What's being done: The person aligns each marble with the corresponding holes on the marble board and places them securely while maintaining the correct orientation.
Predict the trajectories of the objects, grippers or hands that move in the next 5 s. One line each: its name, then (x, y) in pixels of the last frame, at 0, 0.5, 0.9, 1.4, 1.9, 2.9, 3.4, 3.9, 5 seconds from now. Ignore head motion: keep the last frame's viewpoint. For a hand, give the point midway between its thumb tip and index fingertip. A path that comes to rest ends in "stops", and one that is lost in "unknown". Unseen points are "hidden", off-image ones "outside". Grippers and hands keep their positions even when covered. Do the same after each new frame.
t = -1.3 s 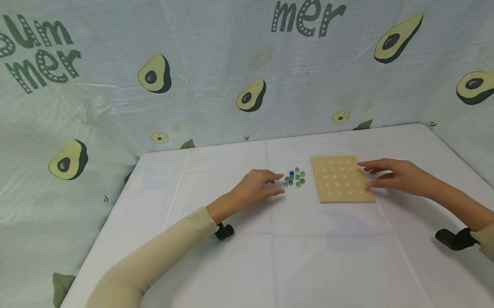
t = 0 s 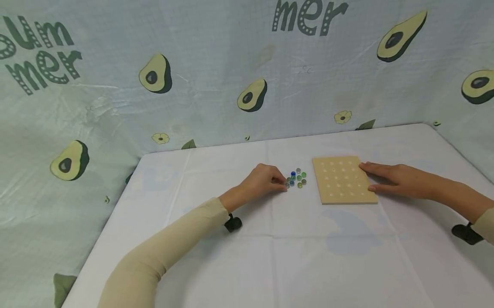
clear glass marble: (287, 186) (288, 186) (288, 183) (293, 173) (294, 170) (307, 160) (315, 157) (321, 157) (325, 162)
left hand: (283, 187) (285, 188) (285, 186) (290, 175) (291, 170) (304, 161) (312, 157) (319, 158) (321, 163)

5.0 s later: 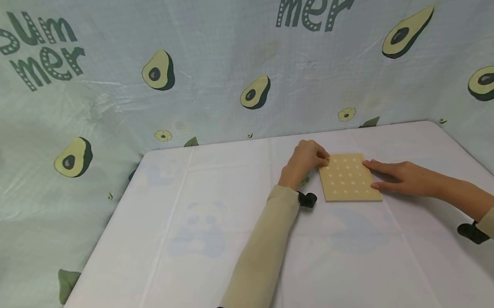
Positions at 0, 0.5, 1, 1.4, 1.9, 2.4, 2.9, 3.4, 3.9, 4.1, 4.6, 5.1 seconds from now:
gray-green glass marble: (292, 177) (292, 177) (292, 177) (292, 177) (292, 176) (290, 177) (289, 177) (289, 177) (289, 176) (287, 171) (295, 164) (303, 164)
left hand: (325, 161) (298, 160) (287, 174) (287, 179) (290, 177) (288, 178) (286, 177) (286, 177) (286, 177) (284, 172) (292, 165) (300, 165)

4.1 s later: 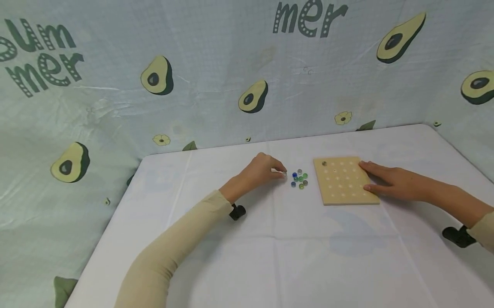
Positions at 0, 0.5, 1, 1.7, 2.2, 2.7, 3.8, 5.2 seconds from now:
gray-green glass marble: (285, 175) (293, 167) (301, 167) (313, 165) (317, 163) (323, 162) (330, 154) (335, 161)
left hand: (282, 175) (289, 168) (298, 168) (310, 165) (314, 164) (319, 164) (328, 156) (333, 162)

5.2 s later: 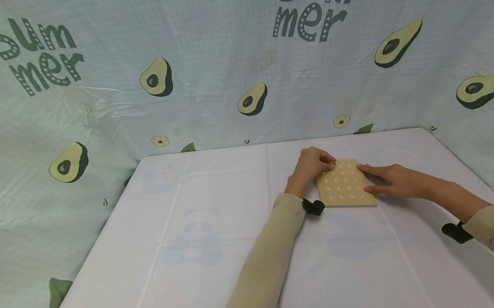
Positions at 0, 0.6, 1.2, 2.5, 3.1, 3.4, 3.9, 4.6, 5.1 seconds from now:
left hand: (332, 164) (331, 164) (309, 156) (290, 178) (291, 177) (291, 177) (291, 178) (294, 173) (297, 174)

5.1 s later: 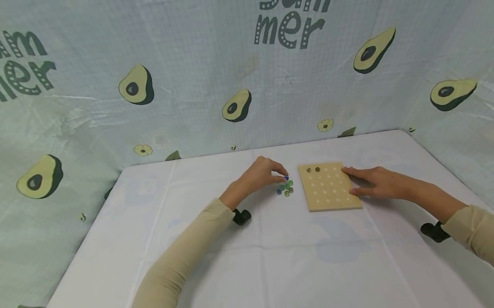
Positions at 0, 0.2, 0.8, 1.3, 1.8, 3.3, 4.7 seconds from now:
dark blue glass marble: (286, 178) (289, 178) (293, 179) (302, 178) (315, 176) (325, 171) (327, 165)
left hand: (284, 178) (286, 179) (290, 180) (299, 179) (313, 177) (322, 172) (325, 165)

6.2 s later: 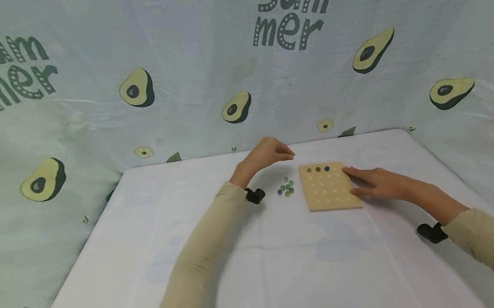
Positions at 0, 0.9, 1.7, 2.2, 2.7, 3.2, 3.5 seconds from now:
left hand: (290, 157) (277, 178) (284, 180) stops

